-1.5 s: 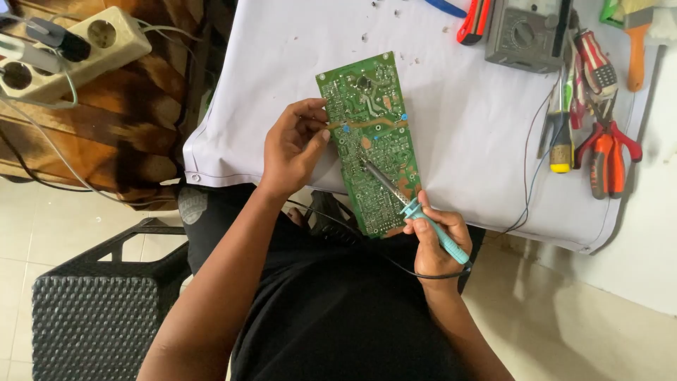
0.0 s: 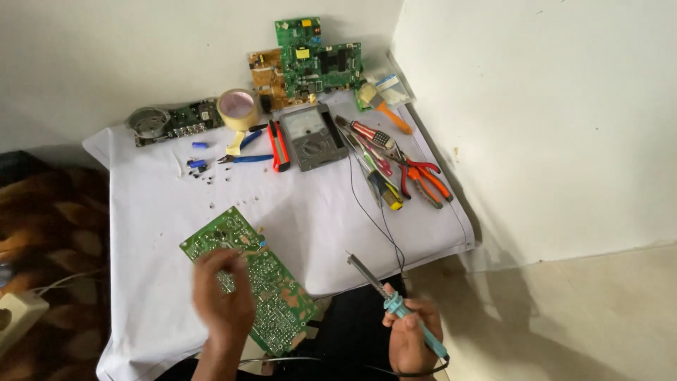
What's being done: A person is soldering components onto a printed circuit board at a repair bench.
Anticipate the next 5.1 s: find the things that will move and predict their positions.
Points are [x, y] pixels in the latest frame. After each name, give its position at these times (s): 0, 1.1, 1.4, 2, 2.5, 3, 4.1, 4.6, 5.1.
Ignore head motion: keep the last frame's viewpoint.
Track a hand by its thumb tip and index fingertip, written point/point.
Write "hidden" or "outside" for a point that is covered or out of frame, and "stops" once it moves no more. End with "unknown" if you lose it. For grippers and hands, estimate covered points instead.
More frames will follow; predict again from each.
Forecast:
soldering iron with light blue handle: [396, 304] [421, 299] [421, 302] [411, 301] [385, 294] [313, 300] [300, 297] [297, 298] [293, 298]
metal tweezers: [372, 186] [365, 167] [354, 167] [351, 202] [245, 286] [226, 328] [230, 312] stops
left hand: [237, 259]/[237, 253] [381, 198]/[368, 174] [349, 205]/[348, 200] [338, 215]/[336, 207] [241, 299]/[242, 286] [219, 340]/[219, 341] [221, 319]/[223, 311] stops
right hand: [410, 315]/[407, 304] [438, 318]/[433, 304] [440, 318]/[433, 307] [429, 314]/[425, 306] [406, 299]/[398, 299] [324, 301]/[325, 293] [308, 300]/[313, 291] [306, 303]/[310, 295] [300, 301]/[305, 295]

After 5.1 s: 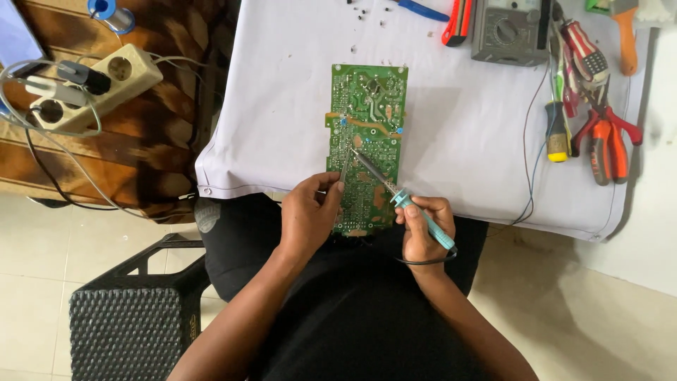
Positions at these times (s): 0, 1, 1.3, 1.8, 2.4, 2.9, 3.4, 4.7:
metal tweezers: [343, 178] [345, 176] [346, 175] [346, 174] [346, 171] [341, 166] stops
left hand: [337, 184]/[335, 177] [339, 185]/[336, 176] [341, 187]/[337, 177] [341, 187]/[339, 176] [343, 182]/[339, 168] [335, 174]/[334, 163] [334, 172]/[335, 162] [333, 167]/[334, 165]

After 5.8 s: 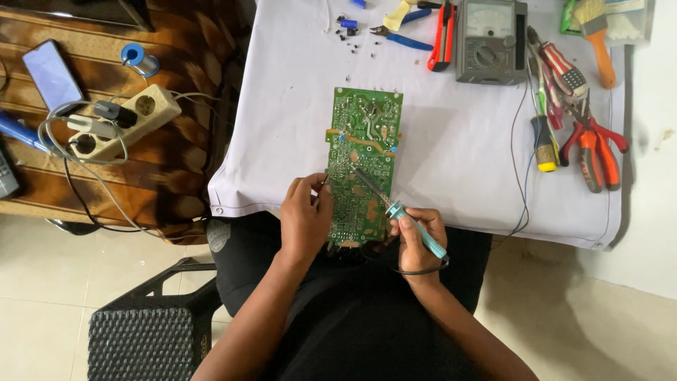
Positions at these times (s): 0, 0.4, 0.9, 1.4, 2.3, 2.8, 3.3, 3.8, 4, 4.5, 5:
soldering iron with light blue handle: [396, 211] [400, 213] [410, 217] [405, 218] [399, 217] [400, 217] stops
metal tweezers: [326, 180] [324, 176] [340, 183] stops
left hand: [324, 186]/[323, 178] [321, 183]/[319, 172] [334, 193]/[334, 184] [331, 191]/[333, 185] [332, 188]/[334, 187] [333, 189]/[335, 186] [337, 186]/[339, 183] [330, 192]/[332, 187] [332, 191]/[335, 188] [334, 190]/[336, 185] [335, 187]/[337, 183]
right hand: [404, 217]/[409, 213] [408, 221]/[413, 216] [418, 225]/[423, 219] [413, 226]/[418, 222] [407, 224]/[411, 218] stops

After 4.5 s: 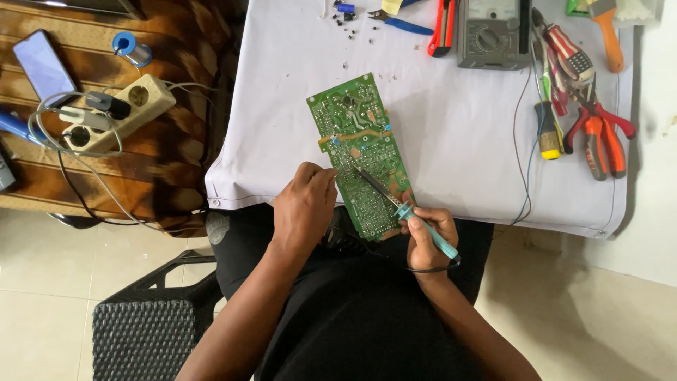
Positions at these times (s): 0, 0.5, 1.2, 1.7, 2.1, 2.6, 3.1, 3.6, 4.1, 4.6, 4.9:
soldering iron with light blue handle: [405, 212] [403, 211] [400, 209] [415, 213] [430, 226] [430, 243] [426, 230] [407, 207] stops
metal tweezers: [337, 174] [338, 173] [322, 172] [327, 172] [385, 106] [374, 88] [291, 131] [306, 136] [328, 180] [336, 182] [340, 177]
left hand: [332, 180]/[334, 175] [333, 177]/[336, 173] [319, 176]/[322, 173] [322, 176]/[324, 172] [372, 108]/[376, 116] [361, 98]/[372, 83] [293, 144]/[286, 131] [300, 152]/[303, 143] [323, 190]/[319, 182] [334, 191]/[333, 181] [334, 189]/[336, 178]
right hand: [411, 217]/[415, 212] [408, 215]/[411, 212] [406, 214]/[409, 209] [422, 220]/[427, 217] [441, 236]/[443, 232] [442, 253]/[443, 249] [438, 236]/[441, 228] [419, 213]/[421, 210] [415, 214]/[419, 208] stops

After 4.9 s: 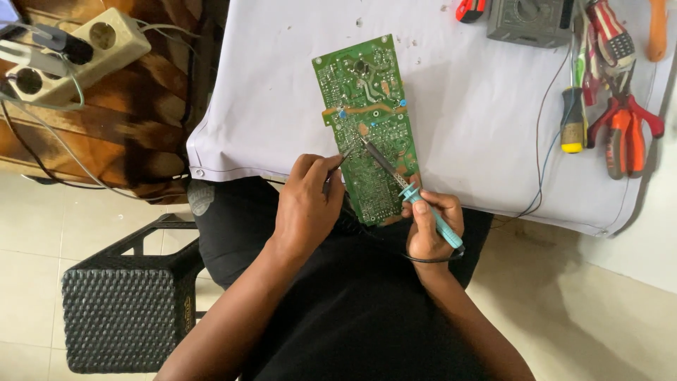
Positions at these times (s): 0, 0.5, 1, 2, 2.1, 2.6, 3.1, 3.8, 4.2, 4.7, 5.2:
metal tweezers: [344, 157] [344, 156] [345, 156] [347, 158] [347, 157] [347, 155] [348, 156] [350, 158] [349, 155] [345, 156] [330, 157]
left hand: [336, 170]/[340, 158] [336, 170]/[338, 160] [335, 166]/[337, 159] [337, 166]/[341, 163] [337, 166]/[342, 164] [336, 171]/[336, 167] [336, 173]/[338, 167] [344, 171]/[347, 166] [341, 168]/[343, 164] [335, 167]/[337, 161] [324, 166]/[326, 157]

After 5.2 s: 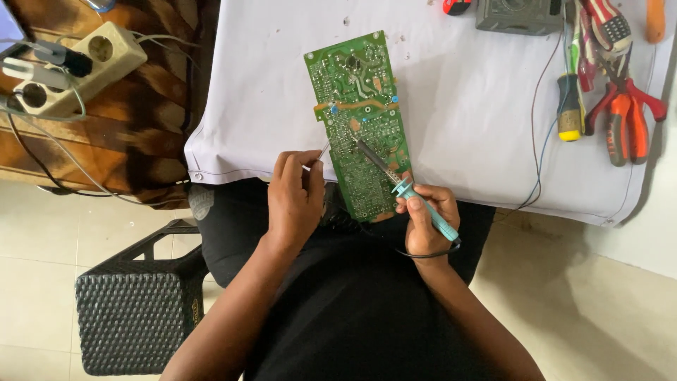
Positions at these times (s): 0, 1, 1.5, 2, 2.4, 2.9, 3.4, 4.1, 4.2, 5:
soldering iron with light blue handle: [403, 189] [399, 189] [399, 187] [399, 187] [400, 187] [414, 197] [415, 198] [410, 237] [397, 231] [408, 187]
metal tweezers: [320, 156] [332, 151] [332, 151] [333, 151] [332, 151] [348, 126] [396, 56] [296, 109] [286, 125] [321, 156]
left hand: [316, 164]/[317, 156] [325, 159]/[327, 157] [325, 159]/[326, 159] [324, 159]/[325, 161] [321, 162]/[324, 162] [338, 134]/[340, 130] [381, 70]/[384, 70] [285, 128]/[288, 115] [275, 145]/[278, 133] [319, 167]/[320, 154]
right hand: [410, 197]/[416, 191] [406, 197]/[412, 189] [405, 196]/[411, 188] [406, 195]/[412, 188] [407, 196]/[412, 188] [422, 203]/[425, 196] [425, 207]/[425, 200] [418, 249]/[425, 238] [407, 235]/[411, 229] [415, 196]/[421, 188]

